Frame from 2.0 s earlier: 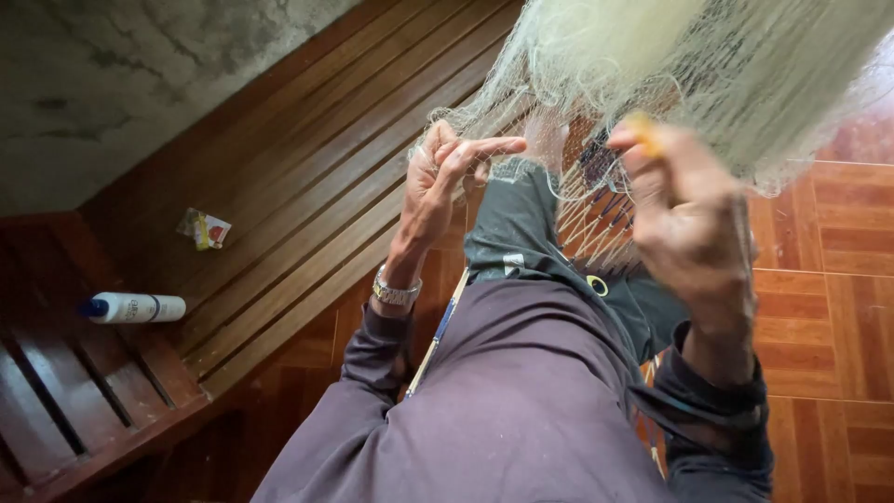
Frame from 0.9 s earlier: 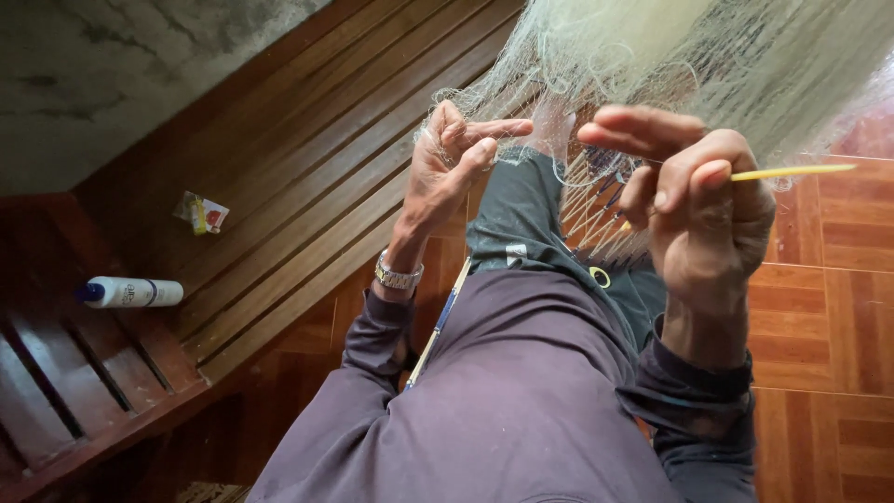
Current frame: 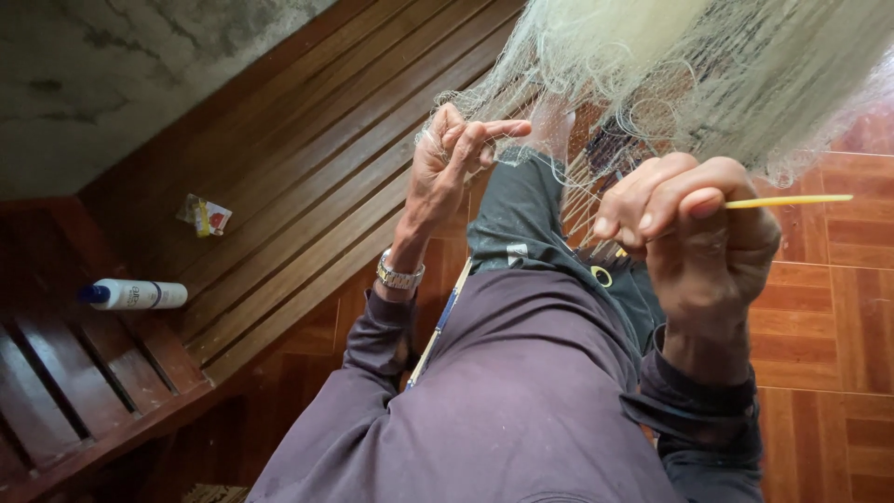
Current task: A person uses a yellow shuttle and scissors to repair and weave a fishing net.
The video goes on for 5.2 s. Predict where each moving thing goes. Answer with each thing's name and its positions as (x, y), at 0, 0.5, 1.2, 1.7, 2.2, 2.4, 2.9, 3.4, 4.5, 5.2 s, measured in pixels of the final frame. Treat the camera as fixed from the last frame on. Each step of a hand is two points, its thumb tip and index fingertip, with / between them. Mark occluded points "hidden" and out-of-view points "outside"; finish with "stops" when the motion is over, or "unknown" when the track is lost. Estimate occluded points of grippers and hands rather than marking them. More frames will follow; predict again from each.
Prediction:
yellow netting shuttle: (738, 204) (728, 204) (502, 317) (574, 284) (564, 228) (536, 173) (525, 147) (514, 149) (613, 152) (607, 188)
white fishing net: (677, 73) (679, 76) (682, 85) (667, 82) (665, 89) (670, 86) (666, 85) (673, 79) (701, 79) (657, 78)
left hand: (480, 126)/(456, 143) (479, 125)/(453, 145) (496, 138)/(454, 137) (466, 111)/(452, 141) (463, 114)/(456, 141) (465, 117)/(466, 140) (455, 109)/(477, 134) (467, 110)/(485, 135) (492, 142)/(485, 164) (473, 149)/(436, 149)
right hand: (702, 200)/(653, 225) (684, 199)/(647, 230) (488, 286)/(471, 288) (556, 268)/(528, 244) (540, 232)/(547, 211) (544, 197)/(531, 194) (553, 169)/(532, 147) (547, 156)/(525, 142) (623, 161)/(627, 146) (567, 197)/(551, 175)

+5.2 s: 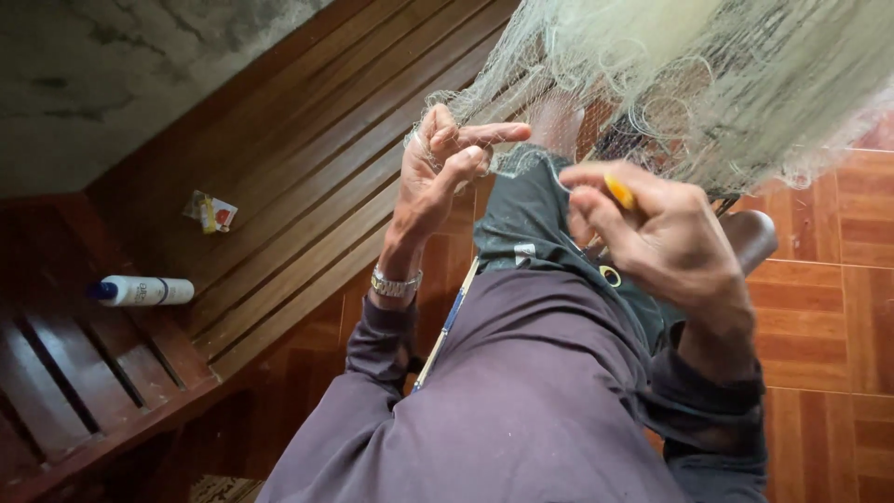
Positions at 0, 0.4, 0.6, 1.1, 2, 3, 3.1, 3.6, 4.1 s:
yellow netting shuttle: (619, 191) (735, 197) (778, 205) (805, 217) (822, 220) (551, 333) (538, 334) (522, 310) (671, 174)
left hand: (481, 149)/(443, 149) (473, 136)/(440, 145) (468, 128)/(444, 149) (464, 125)/(443, 144) (470, 116)/(449, 140) (476, 122)/(442, 137) (488, 136)/(451, 137) (471, 118)/(449, 137) (461, 108)/(447, 134)
right hand: (577, 200)/(561, 177) (651, 198)/(629, 217) (694, 205)/(654, 204) (719, 206)/(686, 206) (724, 195)/(696, 201) (482, 322)/(463, 323) (473, 323)/(451, 319) (465, 299)/(442, 290) (683, 200)/(614, 190)

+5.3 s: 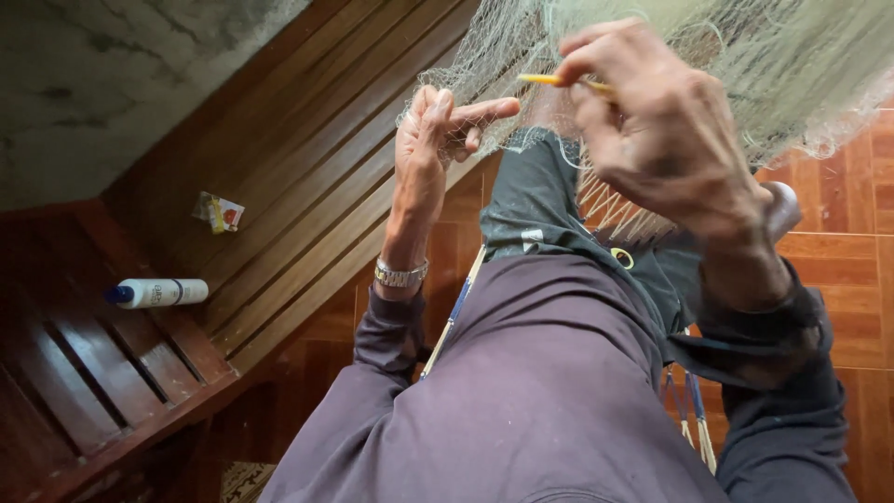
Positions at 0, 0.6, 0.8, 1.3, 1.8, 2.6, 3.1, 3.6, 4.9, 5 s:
yellow netting shuttle: (559, 81) (565, 142) (553, 92) (519, 120) (512, 118) (503, 123) (503, 139) (477, 149) (607, 189) (617, 203)
white fishing net: (684, 53) (682, 60) (701, 59) (688, 61) (687, 60) (688, 62) (704, 57) (708, 60) (686, 66) (687, 66)
left hand: (448, 95)/(433, 123) (441, 89)/(430, 120) (444, 93)/(430, 125) (454, 95)/(441, 131) (455, 99)/(465, 129) (457, 112)/(463, 131) (464, 117)/(473, 138) (486, 120)/(480, 149) (458, 122)/(502, 131) (457, 122)/(499, 134)
right hand: (588, 95)/(564, 78) (582, 144)/(594, 145) (570, 99)/(572, 95) (535, 127)/(529, 116) (543, 135)/(524, 115) (539, 131)/(516, 122) (517, 148)/(508, 129) (495, 159)/(485, 138) (561, 199)/(541, 184) (570, 212)/(551, 215)

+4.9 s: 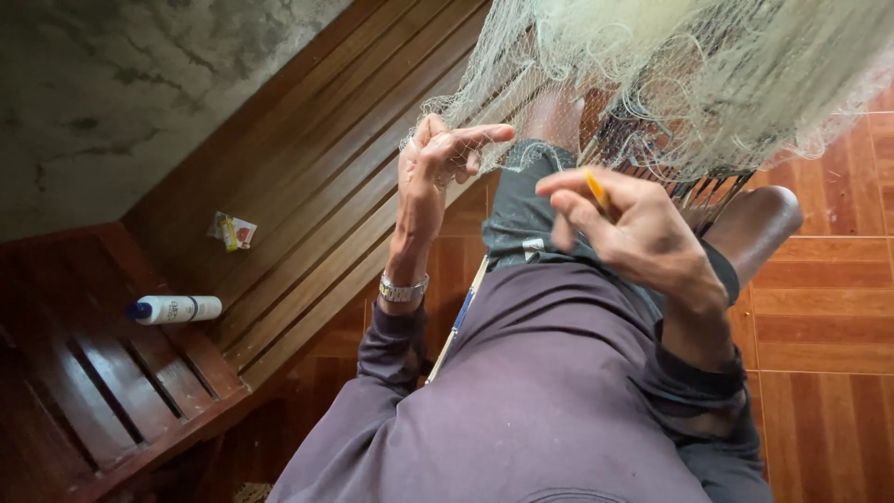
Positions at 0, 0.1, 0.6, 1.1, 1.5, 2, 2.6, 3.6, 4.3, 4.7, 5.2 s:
yellow netting shuttle: (598, 191) (608, 204) (734, 187) (734, 278) (541, 371) (536, 376) (635, 364) (561, 297) (620, 45) (622, 53) (551, 148)
white fishing net: (664, 74) (664, 74) (661, 74) (658, 73) (663, 69) (675, 68) (672, 66) (674, 60) (719, 33) (672, 19) (637, 75)
left hand: (455, 135)/(497, 142) (453, 135)/(493, 144) (451, 134)/(476, 154) (455, 126)/(437, 152) (461, 123)/(432, 151) (467, 116)/(446, 156) (460, 124)/(441, 152) (469, 109)/(440, 144) (475, 123)/(429, 167) (476, 128)/(468, 187) (470, 115)/(505, 141)
right hand: (554, 203)/(535, 190) (563, 215)/(546, 219) (673, 178)/(637, 182) (658, 215)/(629, 218) (485, 332)/(459, 320) (493, 334)/(461, 347) (682, 328)/(539, 325) (574, 310)/(560, 311) (633, 58)/(607, 66) (631, 60)/(609, 79) (564, 155)/(539, 154)

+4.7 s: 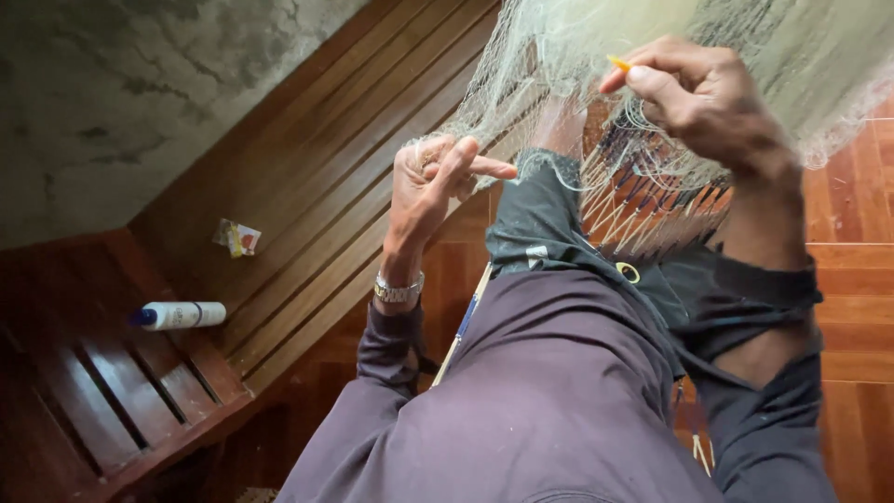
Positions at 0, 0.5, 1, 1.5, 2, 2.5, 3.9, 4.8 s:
yellow netting shuttle: (622, 66) (552, 159) (518, 158) (515, 155) (528, 179) (557, 185) (543, 282) (485, 316)
white fishing net: (670, 35) (636, 88) (645, 108) (655, 102) (669, 78) (675, 87) (645, 112) (621, 112)
left hand: (477, 140)/(469, 198) (472, 127)/(506, 153) (475, 133)/(509, 151) (483, 133)/(487, 184) (512, 159)/(505, 212) (530, 179)/(516, 221) (444, 155)/(459, 175) (458, 174)/(422, 172)
right hand: (630, 73)/(609, 90) (565, 166)/(540, 165) (538, 175)/(530, 163) (536, 169)/(526, 162) (507, 191)/(528, 160) (526, 183)/(514, 188) (519, 267)/(502, 249) (503, 302)/(489, 302)

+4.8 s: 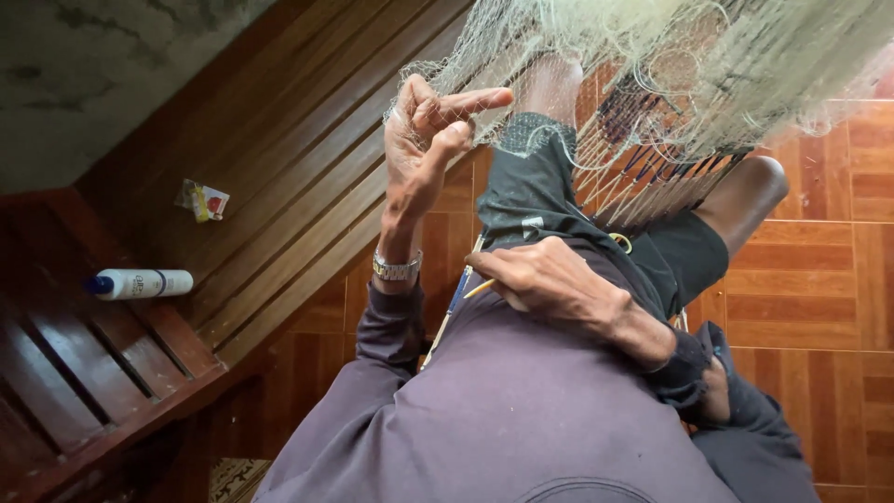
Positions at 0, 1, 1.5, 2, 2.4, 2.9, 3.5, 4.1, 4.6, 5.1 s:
yellow netting shuttle: (483, 286) (482, 213) (521, 289) (536, 63) (515, 81) (525, 93) (520, 92) (510, 96) (509, 107) (575, 107)
white fishing net: (657, 63) (666, 57) (667, 50) (699, 41) (684, 48) (680, 54) (672, 58) (669, 58) (666, 59) (678, 63)
left hand: (467, 129)/(427, 126) (453, 88)/(435, 116) (444, 64)/(435, 98) (453, 70)/(439, 106) (450, 71)/(438, 107) (453, 71)/(469, 113) (453, 74)/(469, 115) (456, 78)/(434, 115) (463, 85)/(452, 117) (453, 82)/(437, 119)
right hand: (502, 272)/(488, 272) (477, 215)/(458, 152) (542, 288)/(514, 295) (565, 80)/(547, 58) (538, 87)/(534, 77) (541, 97)/(539, 91) (533, 100)/(530, 94) (525, 104)/(522, 93) (509, 119)/(516, 79) (564, 90)/(556, 84)

